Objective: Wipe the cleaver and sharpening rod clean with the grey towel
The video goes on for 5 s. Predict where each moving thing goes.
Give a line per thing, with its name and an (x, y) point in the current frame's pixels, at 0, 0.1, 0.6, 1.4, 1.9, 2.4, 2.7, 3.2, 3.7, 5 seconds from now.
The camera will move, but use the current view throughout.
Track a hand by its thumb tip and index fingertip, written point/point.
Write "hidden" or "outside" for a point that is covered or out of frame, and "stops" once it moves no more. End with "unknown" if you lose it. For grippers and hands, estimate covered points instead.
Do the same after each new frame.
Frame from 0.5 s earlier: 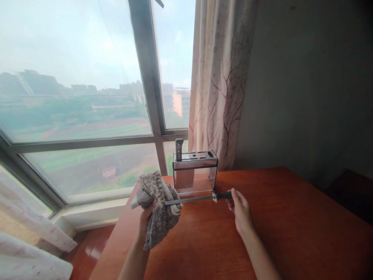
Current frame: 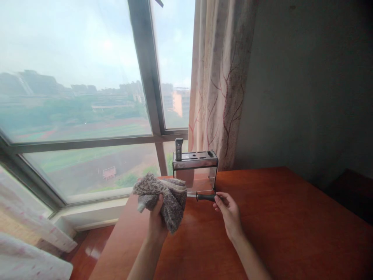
grey towel: (163, 198) (159, 198) (159, 201) (158, 198) (167, 199) (142, 196) (154, 198) (170, 200) (166, 199) (142, 196)
sharpening rod with black handle: (192, 195) (193, 198) (197, 185) (190, 196) (186, 203) (185, 201) (190, 201) (188, 206) (188, 203) (187, 202)
left hand: (164, 195)/(166, 192) (160, 195)/(162, 192) (157, 198)/(160, 196) (163, 196)/(162, 191) (176, 199)/(172, 195) (153, 195)/(149, 191) (162, 198)/(159, 196) (177, 199)/(174, 195) (174, 198)/(170, 194) (151, 192)/(148, 189)
right hand: (217, 197)/(217, 195) (218, 197)/(218, 194) (229, 194)/(229, 193) (218, 198)/(214, 197) (201, 214)/(198, 207) (212, 205)/(208, 200) (219, 199)/(210, 201) (199, 216)/(195, 208) (204, 212)/(201, 206) (213, 207)/(209, 203)

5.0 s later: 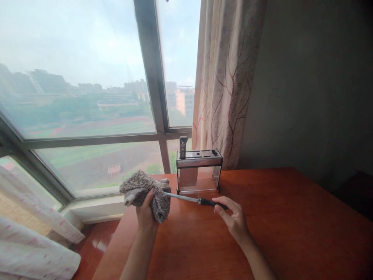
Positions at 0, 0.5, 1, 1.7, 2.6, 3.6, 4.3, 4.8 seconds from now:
grey towel: (147, 193) (149, 194) (152, 195) (173, 199) (175, 197) (152, 196) (177, 201) (182, 203)
sharpening rod with black handle: (191, 200) (202, 197) (202, 198) (194, 201) (193, 206) (191, 201) (188, 202) (188, 202)
right hand: (217, 206)/(213, 202) (235, 194)/(229, 196) (232, 194)/(227, 198) (213, 205)/(209, 203) (204, 216)/(199, 209) (217, 202)/(212, 202) (205, 216)/(203, 200) (188, 236)/(189, 211)

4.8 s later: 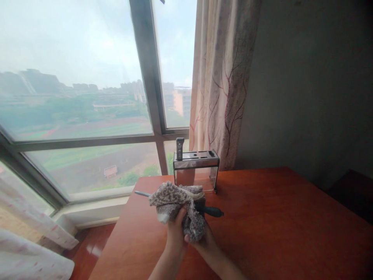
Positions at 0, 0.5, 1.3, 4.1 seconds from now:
grey towel: (179, 205) (192, 208) (215, 203) hidden
sharpening rod with black handle: (185, 204) (195, 208) (217, 198) (223, 199)
left hand: (185, 205)/(182, 201) (200, 212)/(194, 205) (193, 208)/(190, 217) (207, 220)/(204, 230)
right hand: (185, 239)/(187, 213) (209, 210)/(204, 202) (232, 195)/(229, 191) unknown

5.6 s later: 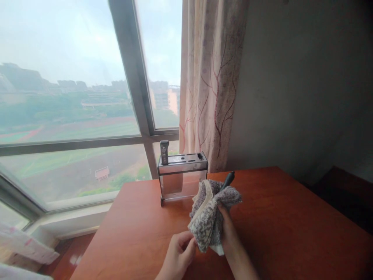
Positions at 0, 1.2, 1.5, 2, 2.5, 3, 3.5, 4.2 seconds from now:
sharpening rod with black handle: (219, 194) (213, 191) (218, 188) (207, 208) (207, 209) (204, 209) (207, 208) (207, 205)
left hand: (199, 237)/(200, 252) (196, 235)/(195, 250) (198, 238)/(198, 251) (192, 234)/(197, 247) (197, 237)/(193, 253) (187, 232)/(196, 251) (198, 237)/(195, 251) (194, 236)/(191, 247)

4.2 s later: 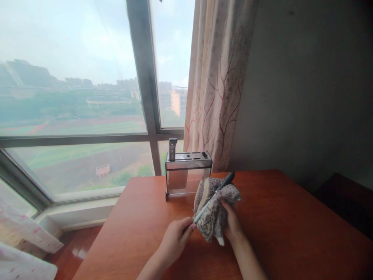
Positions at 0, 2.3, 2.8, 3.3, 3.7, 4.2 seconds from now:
grey towel: (214, 206) hidden (223, 200) stops
sharpening rod with black handle: (210, 200) (210, 208) (205, 206) (206, 220) (198, 211) (201, 218)
left hand: (198, 226)/(194, 237) (191, 219)/(185, 232) (193, 220)/(188, 231) (201, 228)/(197, 243) (192, 219)/(191, 224) (195, 218)/(195, 233)

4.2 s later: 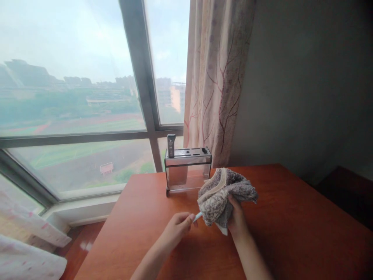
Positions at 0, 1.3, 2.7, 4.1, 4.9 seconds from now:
left hand: (195, 213)/(196, 228) (194, 217)/(190, 227) (190, 214)/(192, 215) (190, 216)/(189, 221) (196, 218)/(195, 226)
right hand: (228, 194)/(224, 186) (232, 190)/(228, 184) (233, 188)/(231, 182) (235, 187)/(228, 183) (220, 192)/(220, 187)

